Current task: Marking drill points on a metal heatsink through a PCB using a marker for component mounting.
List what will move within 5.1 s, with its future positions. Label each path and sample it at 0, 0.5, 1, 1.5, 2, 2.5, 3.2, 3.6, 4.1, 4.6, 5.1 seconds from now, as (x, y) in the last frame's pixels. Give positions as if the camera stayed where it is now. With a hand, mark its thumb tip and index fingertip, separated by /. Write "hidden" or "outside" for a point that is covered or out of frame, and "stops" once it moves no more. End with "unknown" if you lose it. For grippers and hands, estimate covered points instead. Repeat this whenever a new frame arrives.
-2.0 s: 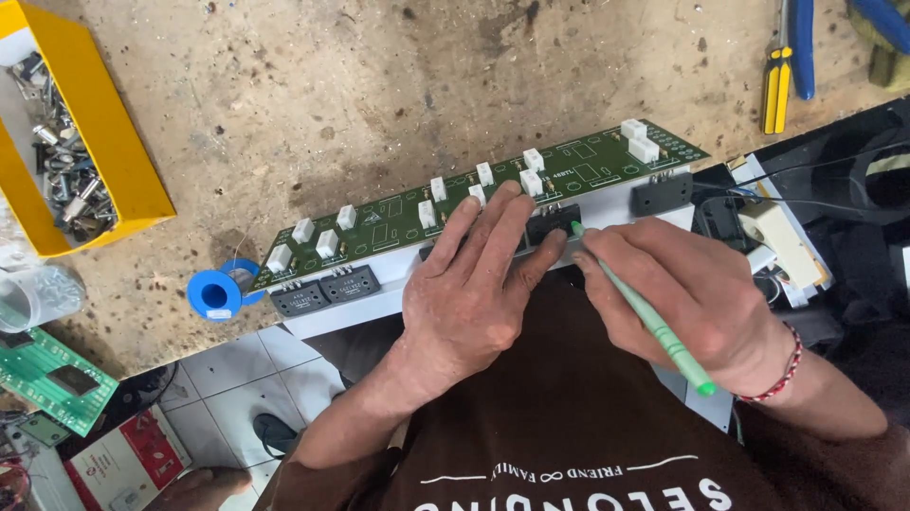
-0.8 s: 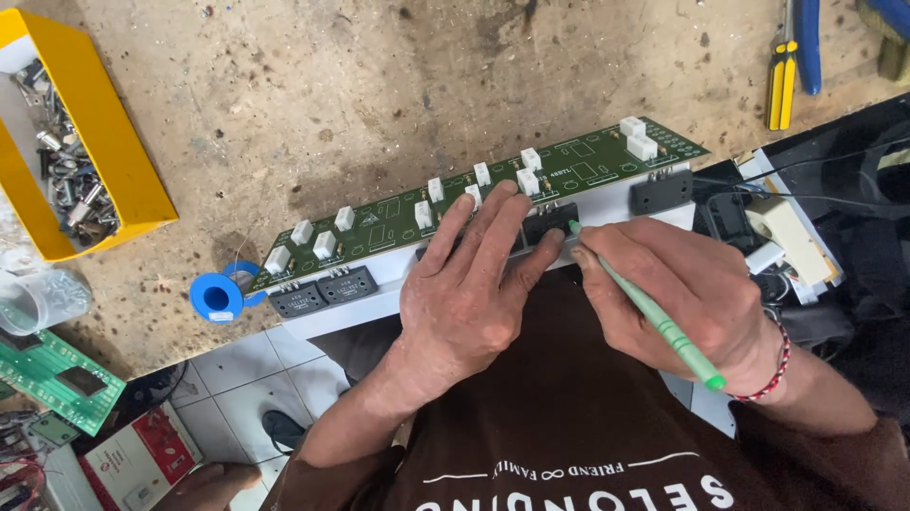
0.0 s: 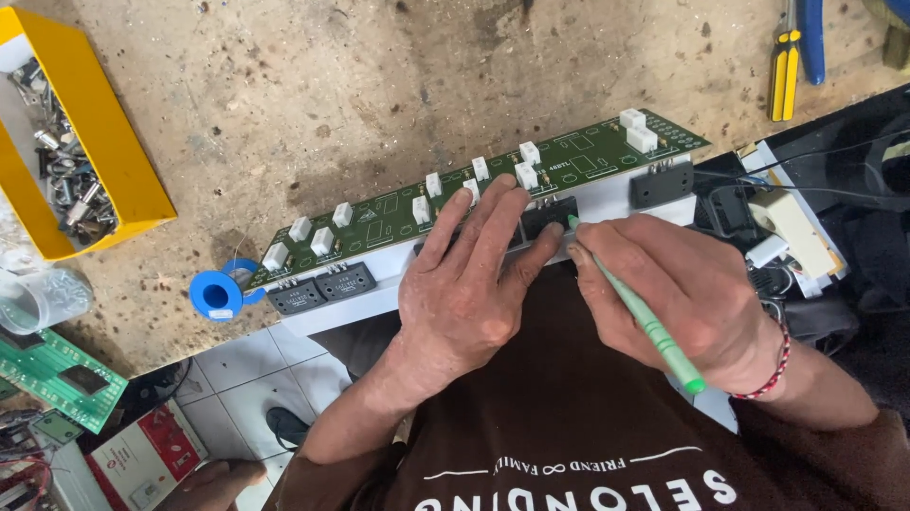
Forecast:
green marker pen: (636, 304) (731, 296) (694, 293) (671, 288) (679, 264) (660, 276) (590, 300) (617, 287) (615, 298) (598, 305) (611, 309)
left hand: (538, 235)/(560, 225) (533, 236)/(566, 225) (544, 236)/(560, 221) (541, 232)/(527, 208) (531, 235)/(518, 237) (525, 236)/(510, 205) (522, 247)/(505, 207) (514, 252)/(509, 229) (516, 252)/(516, 218) (512, 251)/(512, 217) (512, 252)/(511, 224)
right hand: (584, 244)/(590, 236) (635, 243)/(625, 234) (598, 238)/(610, 230) (577, 237)/(583, 230) (569, 218)/(583, 207) (560, 232)/(567, 225) (522, 261)/(523, 250) (537, 251)/(540, 246) (544, 253)/(543, 238) (529, 257)/(533, 249) (547, 261)/(552, 245)

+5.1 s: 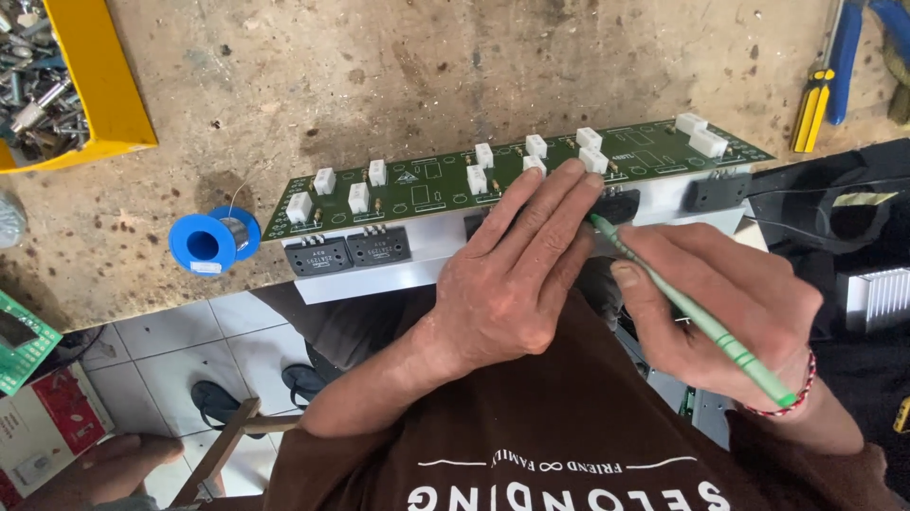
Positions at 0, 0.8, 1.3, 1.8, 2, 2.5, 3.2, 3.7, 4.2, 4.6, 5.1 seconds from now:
green marker pen: (692, 309) (678, 304) (681, 303) (678, 307) (677, 306) (680, 303) (741, 310) (648, 316) (673, 307) (744, 282) (694, 247)
left hand: (593, 239)/(594, 209) (595, 235)/(594, 204) (593, 235)/(597, 198) (594, 233)/(597, 198) (594, 234)/(596, 196) (596, 235)/(599, 202) (608, 228)/(611, 225) (604, 233)/(608, 212) (603, 234)/(605, 204) (606, 241)/(612, 235) (593, 262)/(617, 240)
right hand: (623, 254)/(631, 238) (622, 248)/(619, 229) (623, 244)/(621, 230) (624, 247)/(622, 232) (623, 249)/(622, 232) (622, 245)/(621, 228) (660, 252)/(664, 233) (619, 262)/(625, 239) (625, 256)/(637, 236) (729, 238)/(708, 212) (666, 206)/(684, 175)

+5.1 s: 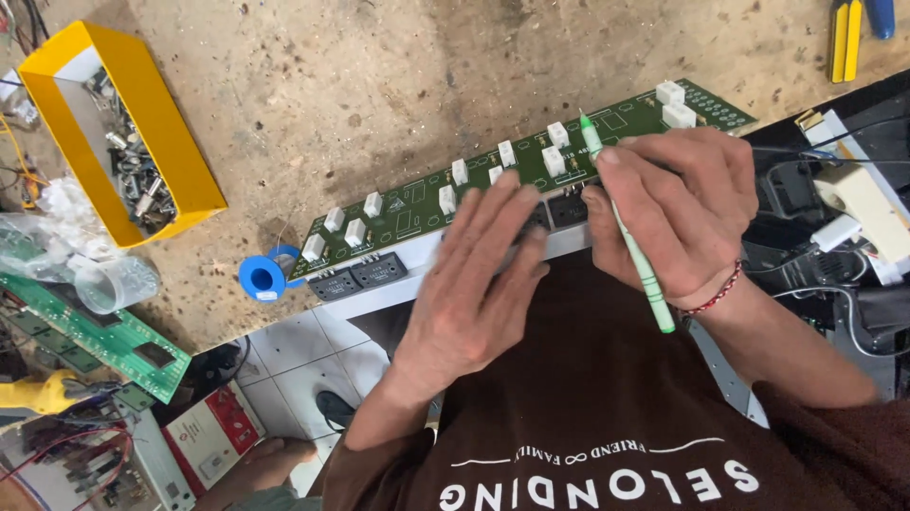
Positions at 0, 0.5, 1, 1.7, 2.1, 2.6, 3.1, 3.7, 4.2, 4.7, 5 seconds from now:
green marker pen: (626, 223) (714, 284) (627, 308) (588, 317) (586, 315) (579, 317) (584, 317) (585, 311) (731, 291) (667, 302) (633, 314)
left hand: (544, 251)/(548, 228) (512, 241)/(517, 227) (490, 250)/(513, 235) (505, 245)/(512, 228) (502, 247)/(510, 229) (501, 247)/(513, 232) (507, 244)/(510, 229) (505, 246)/(512, 229) (498, 244)/(516, 229) (495, 248)/(515, 237) (497, 256)/(502, 247)
right hand: (591, 188)/(601, 156) (648, 244)/(654, 221) (566, 264)/(563, 241) (532, 256)/(538, 241) (538, 251)/(540, 240) (533, 254)/(537, 240) (536, 253)/(540, 239) (535, 252)/(536, 236) (630, 204)/(641, 213) (568, 241)/(575, 231) (554, 261)/(554, 248)

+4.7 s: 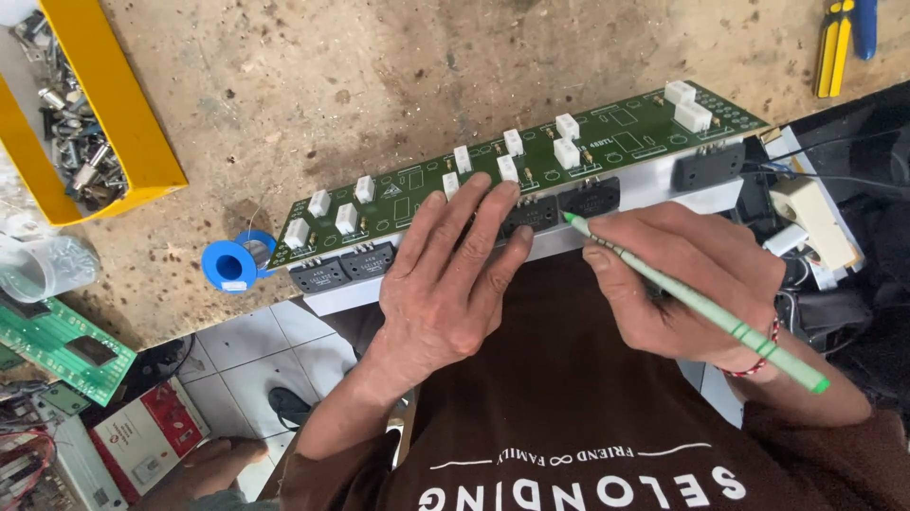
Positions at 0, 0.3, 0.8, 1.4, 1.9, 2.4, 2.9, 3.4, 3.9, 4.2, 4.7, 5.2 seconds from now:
green marker pen: (694, 301) (659, 312) (625, 304) (596, 312) (550, 312) (548, 315) (549, 310) (544, 310) (589, 299) (701, 290) (673, 294) (572, 231)
left hand: (512, 239)/(531, 228) (515, 248)/(519, 238) (499, 244)/(505, 225) (498, 242)/(494, 205) (495, 245)/(494, 200) (495, 241)/(493, 199) (492, 244)/(494, 200) (491, 248)/(496, 199) (502, 243)/(494, 206) (506, 238)/(507, 220) (509, 243)/(507, 220) (506, 264)/(493, 241)
right hand: (589, 234)/(599, 224) (574, 255)/(576, 241) (552, 260)/(547, 240) (532, 259)/(533, 245) (510, 269)/(504, 244) (504, 263)/(503, 245) (509, 261)/(507, 245) (508, 266)/(504, 245) (526, 268)/(526, 244) (606, 283)/(597, 268) (577, 234)/(565, 233) (537, 180)/(539, 167)

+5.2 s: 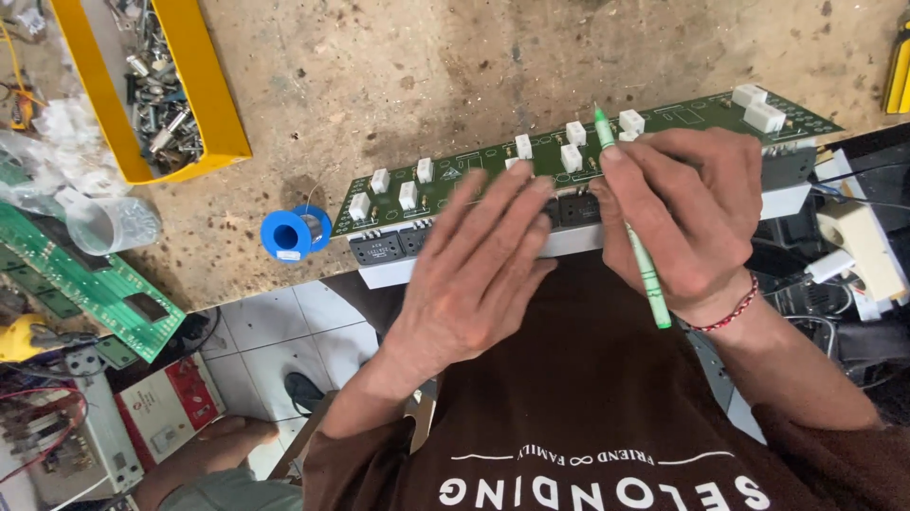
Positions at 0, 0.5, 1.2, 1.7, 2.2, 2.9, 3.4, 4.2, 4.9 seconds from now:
green marker pen: (631, 217) (733, 275) (592, 317) (602, 312) (601, 309) (603, 307) (610, 305) (725, 305) (620, 300)
left hand: (557, 249)/(549, 223) (512, 237)/(521, 216) (498, 238)/(512, 219) (501, 237)/(508, 221) (499, 237)/(507, 225) (500, 239)/(509, 224) (500, 239)/(509, 224) (507, 232)/(515, 226) (499, 242)/(501, 241)
right hand: (601, 166)/(604, 152) (659, 218)/(658, 208) (546, 255)/(561, 237) (546, 250)/(555, 231) (548, 247)/(554, 229) (548, 245)/(554, 227) (551, 243)/(554, 227) (625, 234)/(621, 223) (543, 259)/(533, 236)

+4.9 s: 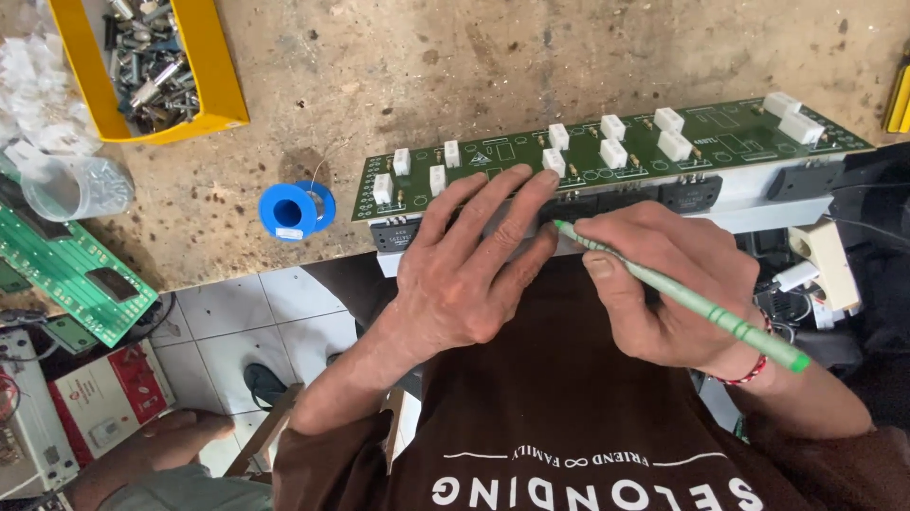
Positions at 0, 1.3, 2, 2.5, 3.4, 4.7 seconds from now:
green marker pen: (680, 295) (601, 312) (597, 312) (586, 308) (594, 304) (651, 262)
left hand: (551, 230)/(548, 229) (538, 230)/(538, 203) (538, 233)/(541, 206) (549, 232)/(548, 219) (550, 239)/(547, 223) (557, 230)/(553, 218)
right hand: (597, 249)/(584, 226) (552, 244)/(560, 224) (550, 246)/(557, 225) (547, 245)/(553, 222) (552, 248)/(560, 227) (601, 199)/(619, 175)

